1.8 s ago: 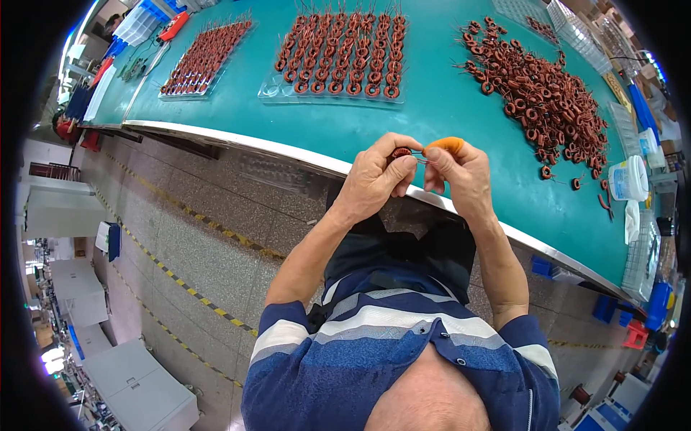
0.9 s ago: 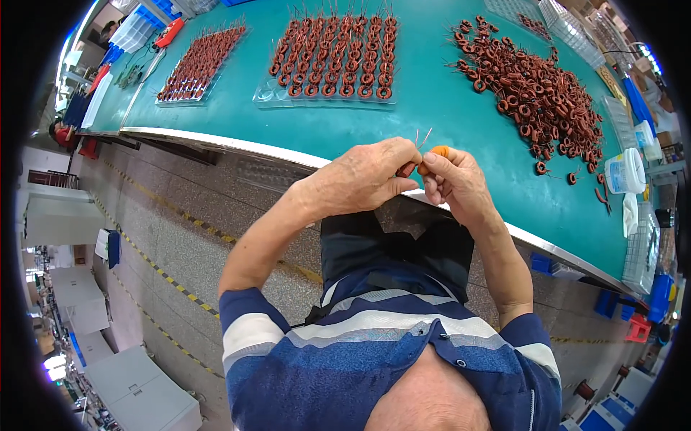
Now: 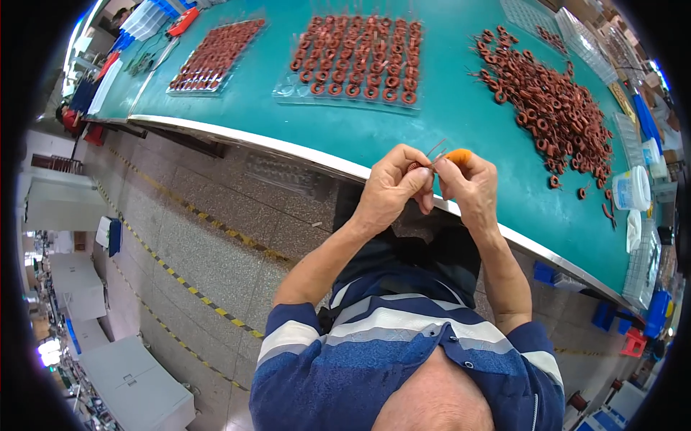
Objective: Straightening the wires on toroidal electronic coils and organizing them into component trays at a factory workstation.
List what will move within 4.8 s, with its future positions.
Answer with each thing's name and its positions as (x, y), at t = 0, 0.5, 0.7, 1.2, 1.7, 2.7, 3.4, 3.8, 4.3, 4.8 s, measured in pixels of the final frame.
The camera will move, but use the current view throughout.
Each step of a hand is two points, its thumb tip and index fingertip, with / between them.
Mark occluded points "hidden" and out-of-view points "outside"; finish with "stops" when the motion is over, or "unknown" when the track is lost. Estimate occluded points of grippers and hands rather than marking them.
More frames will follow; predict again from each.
copper-wound toroidal coil: (417, 169) (294, 84) (309, 78) (307, 87) stops
copper-wound toroidal coil: (486, 75) (486, 75) (486, 75) (494, 81) (503, 93) (457, 121) (431, 123) (435, 139) (430, 145) (431, 152)
left hand: (424, 169)/(428, 165) (293, 80)/(289, 79) (306, 76)/(304, 74) (292, 89)/(289, 81) (462, 112)/(458, 98) (463, 122)/(465, 118) (442, 128)/(441, 110) (446, 143)/(437, 126) (440, 149)/(439, 137) (441, 160)/(436, 144)
right hand: (440, 161)/(438, 166) (514, 128)/(518, 117) (517, 120)/(522, 108) (494, 86)/(494, 80) (511, 72)/(502, 71) (471, 109)/(467, 107) (468, 117)/(448, 123) (469, 132)/(466, 138) (462, 136)/(454, 137) (463, 145)/(455, 137)

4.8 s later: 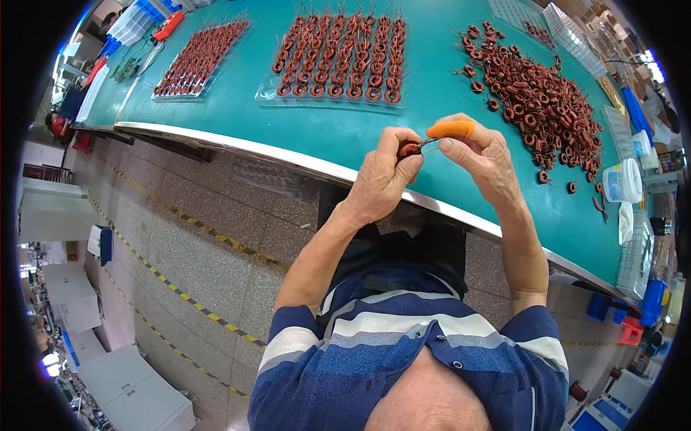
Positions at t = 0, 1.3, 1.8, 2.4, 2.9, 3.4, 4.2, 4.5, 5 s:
copper-wound toroidal coil: (409, 151) (397, 153) (400, 155) (408, 164) (407, 157) (394, 158) (261, 83) (274, 80) (271, 81)
left hand: (421, 158)/(415, 142) (406, 151)/(411, 145) (406, 153)/(410, 148) (416, 174)/(418, 152) (412, 167)/(413, 152) (396, 159)/(402, 155) (262, 78)/(261, 76) (277, 74)/(277, 73) (282, 77)/(284, 71)
right hand: (443, 143)/(435, 135) (424, 138)/(420, 151) (421, 158)/(421, 154) (434, 149)/(430, 161) (432, 147)/(433, 160) (417, 145)/(417, 154) (442, 134)/(444, 124) (467, 85)/(469, 69) (490, 82)/(492, 69)

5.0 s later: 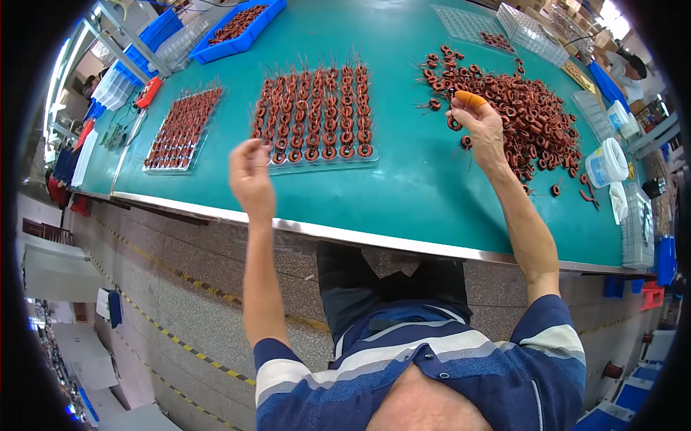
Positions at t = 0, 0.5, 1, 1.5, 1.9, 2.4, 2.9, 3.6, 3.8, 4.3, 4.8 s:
copper-wound toroidal coil: (455, 123) (409, 163) (414, 202) hidden hidden hidden (402, 171) (391, 168) (389, 168) (391, 176) (394, 177)
left hand: (262, 148)/(262, 142) (409, 163)/(411, 155) (420, 169)/(429, 173) (397, 153)/(408, 164) (417, 157)/(418, 162) (418, 171)/(419, 160) (411, 173)/(411, 163) (400, 168)/(399, 158) (399, 170)/(399, 159) (402, 173)/(401, 171) (411, 177)/(413, 178)
right hand: (456, 112)/(456, 98) (424, 152)/(419, 132) (432, 160)/(434, 157) (420, 141)/(411, 148) (442, 142)/(428, 146) (434, 145)/(423, 149) (428, 147)/(417, 157) (419, 155)/(412, 163) (427, 148)/(416, 162) (425, 158)/(425, 164) (426, 159)/(424, 169)

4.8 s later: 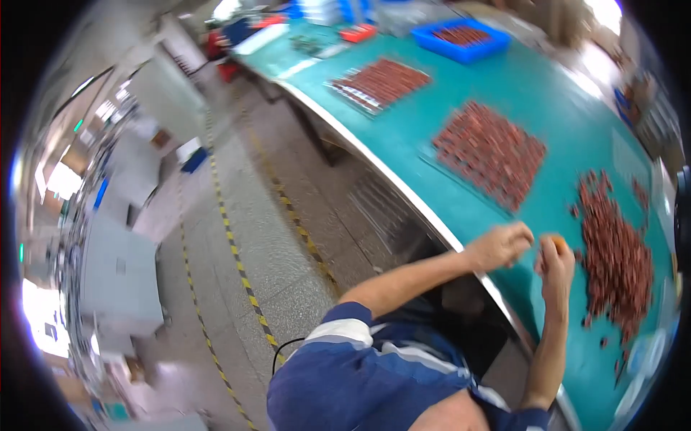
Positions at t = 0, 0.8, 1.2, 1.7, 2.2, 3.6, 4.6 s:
copper-wound toroidal coil: (518, 232) (518, 234) (520, 240) (528, 228) (523, 240) (422, 144) (557, 183)
left hand: (530, 241)/(528, 244) (524, 242)/(527, 228) (518, 254)/(530, 241) (536, 234)/(536, 229) (528, 237)/(526, 239) (422, 140)/(422, 138) (523, 156)/(540, 34)
right hand: (546, 237)/(539, 244) (540, 233)/(533, 242) (536, 234)/(527, 247) (550, 233)/(544, 241) (536, 239)/(538, 237) (535, 233)/(528, 232) (568, 246)/(567, 225)

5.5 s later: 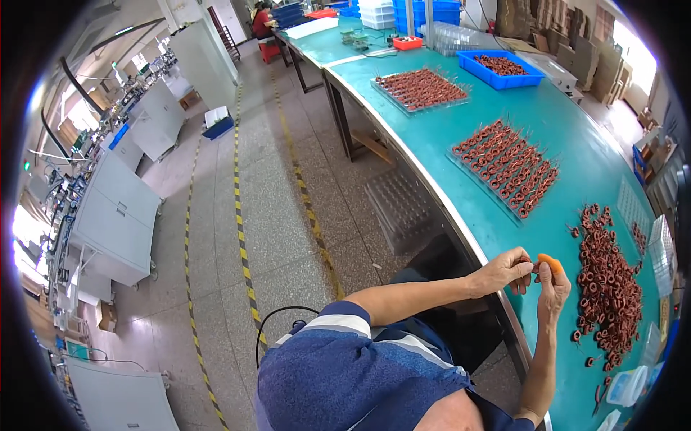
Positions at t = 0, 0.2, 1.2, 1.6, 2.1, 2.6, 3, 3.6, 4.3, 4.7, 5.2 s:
copper-wound toroidal coil: (529, 266) (529, 272) hidden hidden (500, 294) (506, 303) (504, 300) (499, 315) (498, 311) (501, 308) (489, 311)
left hand: (531, 263)/(531, 268) (530, 266)/(536, 272) (515, 273)/(513, 283) (497, 273)/(500, 275) (496, 297)/(503, 288) (506, 311)/(515, 303) (504, 310)/(511, 305) (491, 305)/(494, 307) (491, 297)/(491, 303) (496, 304)/(499, 298) (479, 318)/(493, 309)
right hand: (545, 262)/(540, 257) (541, 268)/(540, 264) (537, 288)/(530, 281) (515, 288)/(511, 279) (509, 301)/(497, 298) (523, 314)/(511, 311) (529, 314)/(526, 308) (512, 311)/(507, 311) (519, 308)/(507, 304) (509, 313)/(498, 314) (499, 314)/(489, 316)

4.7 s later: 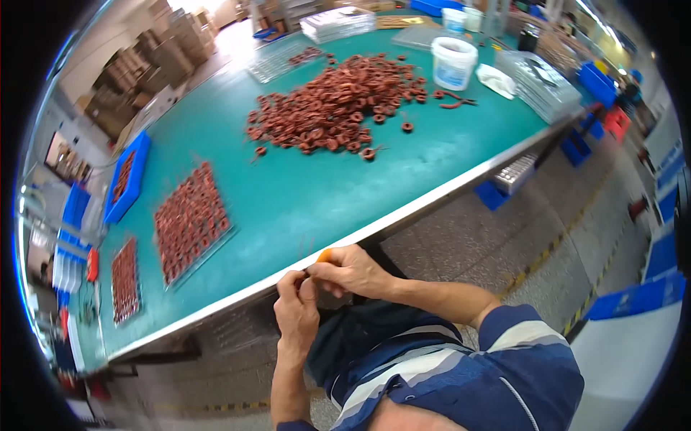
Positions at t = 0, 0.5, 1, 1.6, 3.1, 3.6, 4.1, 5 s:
copper-wound toroidal coil: hidden hidden hidden hidden hidden (177, 275) (177, 275) (185, 287)
copper-wound toroidal coil: (301, 283) (307, 294) (297, 299) (312, 307) hidden (161, 281) (269, 228) (267, 223)
left hand: (304, 280)/(300, 273) (317, 302)/(309, 283) (301, 305)/(301, 290) (318, 304)/(315, 295) (193, 287)/(195, 287) (160, 276)/(158, 275) (257, 211)/(250, 207) (163, 259)/(171, 255)
right hand: (312, 267)/(315, 278) (314, 277)/(319, 285) (307, 277)/(314, 281) (312, 296)/(312, 289) (341, 200)/(338, 189) (332, 196)/(333, 186) (324, 191)/(322, 185) (223, 187)/(228, 193)

